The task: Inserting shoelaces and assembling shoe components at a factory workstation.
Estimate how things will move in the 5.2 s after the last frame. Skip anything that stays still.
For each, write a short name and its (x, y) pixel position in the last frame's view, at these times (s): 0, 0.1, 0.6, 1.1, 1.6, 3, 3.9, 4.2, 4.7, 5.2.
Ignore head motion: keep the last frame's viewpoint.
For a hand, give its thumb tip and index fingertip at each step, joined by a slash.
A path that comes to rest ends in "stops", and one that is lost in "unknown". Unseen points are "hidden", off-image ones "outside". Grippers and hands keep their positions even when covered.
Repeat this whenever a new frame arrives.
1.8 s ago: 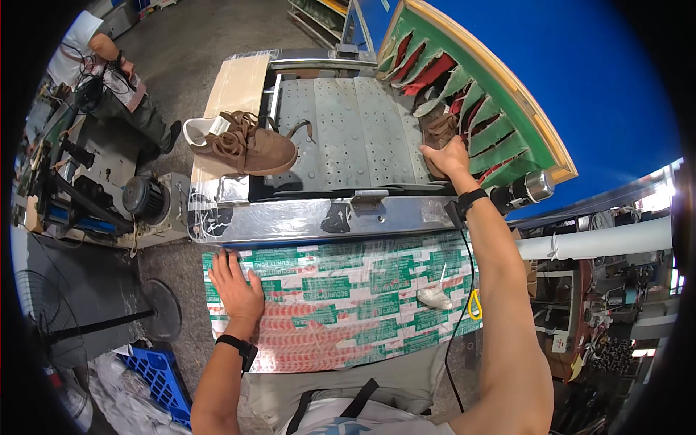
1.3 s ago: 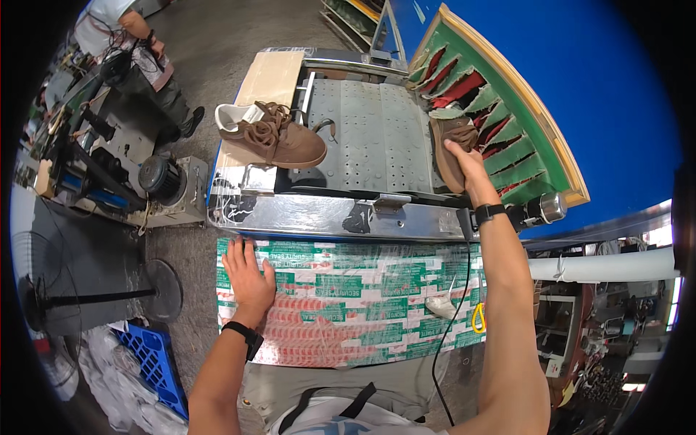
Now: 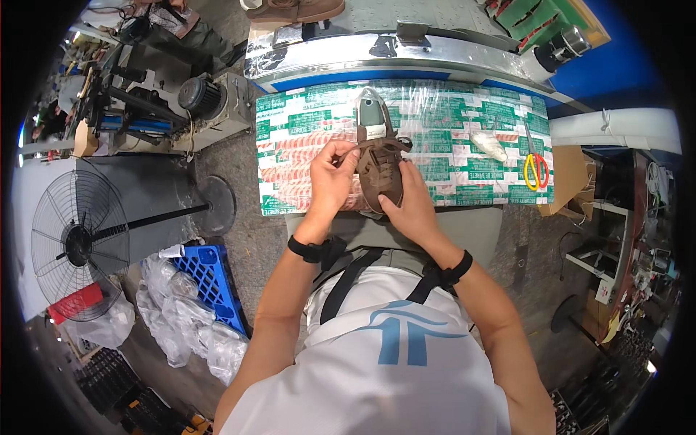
left hand: (358, 154)/(355, 149) (356, 154)/(356, 153) (369, 149)/(365, 153) (343, 145)/(350, 148) (360, 154)/(363, 153) (366, 155)/(364, 151) (361, 151)/(358, 144) (361, 150)/(361, 149) (379, 225)/(381, 222) (371, 155)/(367, 160)
right hand: (384, 198)/(404, 162) (395, 188)/(407, 161) (384, 181)/(380, 164) (392, 156)/(391, 155) (390, 161)/(387, 161) (386, 158)/(387, 150) (403, 206)/(406, 204) (421, 211)/(423, 214) (463, 201)/(464, 196) (387, 154)/(392, 152)

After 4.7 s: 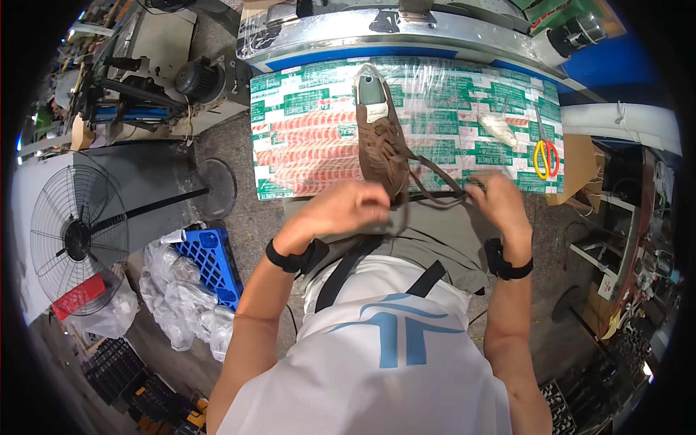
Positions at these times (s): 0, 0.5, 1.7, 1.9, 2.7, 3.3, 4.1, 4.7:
awl with white wrapped handle: (497, 128) (497, 128) (414, 169) (414, 167) (416, 165) (408, 169) (571, 155) (411, 180)
left hand: (379, 211)/(381, 208) (370, 136)/(366, 142) (364, 137)/(369, 126) (365, 138)/(370, 126) (369, 132)/(366, 125) (371, 134)/(367, 125) (348, 104)/(352, 95) (343, 76)/(331, 51)
right hand: (468, 186)/(470, 181) (387, 135)/(393, 134) (407, 177)/(408, 161) (409, 172)/(406, 158) (398, 170)/(397, 161) (396, 170)/(396, 164) (573, 133)/(575, 130) (399, 190)/(405, 151)

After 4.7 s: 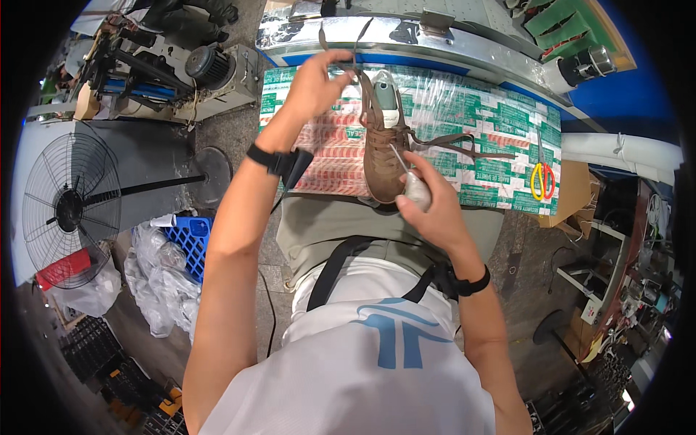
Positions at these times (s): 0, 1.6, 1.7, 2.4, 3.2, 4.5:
awl with white wrapped handle: (414, 187) (422, 202) (423, 199) (413, 179) (422, 176) (395, 191)
left hand: (360, 80)/(351, 53) (387, 78)/(384, 78) (374, 60)/(374, 65) (385, 126)/(386, 91) (390, 121)/(374, 77) (392, 120)/(377, 81)
right hand: (401, 196)/(410, 160) (401, 210)/(416, 168) (402, 208)/(418, 167) (396, 188)/(409, 145) (402, 183)/(416, 146) (378, 202)/(392, 156)

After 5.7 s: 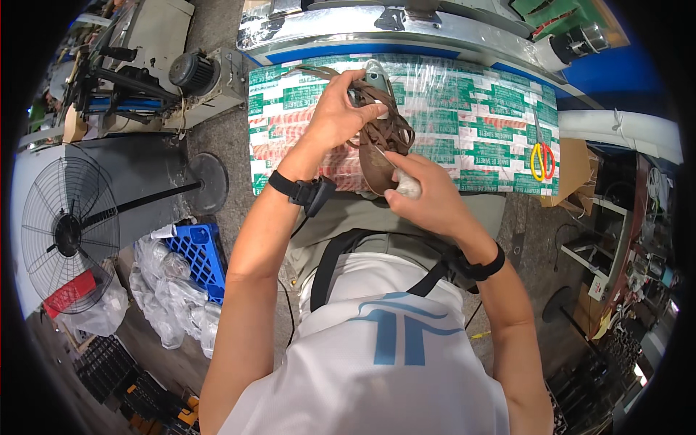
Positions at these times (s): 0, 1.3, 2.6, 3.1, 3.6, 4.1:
brown suede shoe on a green last: (380, 133) (385, 121) outside stops
awl with white wrapped handle: (406, 183) (485, 147) hidden hidden (489, 121) (483, 126)
left hand: (381, 110)/(361, 77) (300, 100)/(275, 85) (305, 104)/(279, 87) (302, 102)/(277, 85) (296, 102)/(272, 86) (297, 101)/(272, 84)
right hand: (386, 197)/(389, 159) (371, 138)/(404, 101) outside (489, 147)/(494, 128) (492, 122)/(490, 115) (493, 121)/(491, 113)

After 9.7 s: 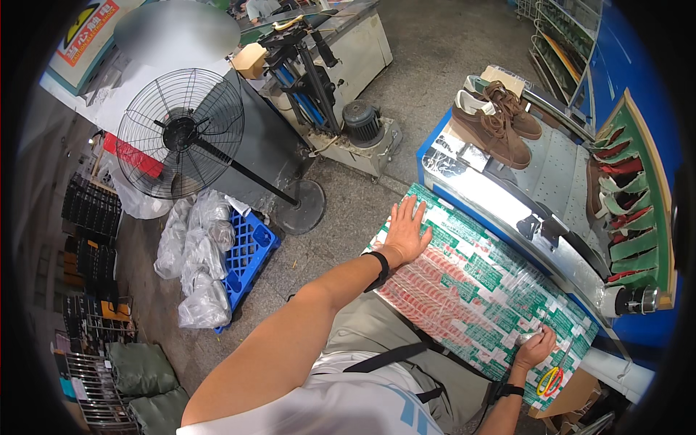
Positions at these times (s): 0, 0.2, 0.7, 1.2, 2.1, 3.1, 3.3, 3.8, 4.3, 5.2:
pair of brown shoes with white lining: (598, 190) (598, 190) (598, 190) (598, 190) (598, 190) (593, 155) (584, 124) (536, 83) (516, 85) (516, 85)
right hand: (541, 335)/(543, 328) (541, 335)/(542, 328) (538, 336)/(543, 327) (548, 333)/(556, 326) (592, 209)/(606, 185) (599, 137)/(598, 140) (589, 103)/(591, 105) (525, 38)/(530, 54) (521, 82)/(517, 79) (415, 423)/(449, 425)

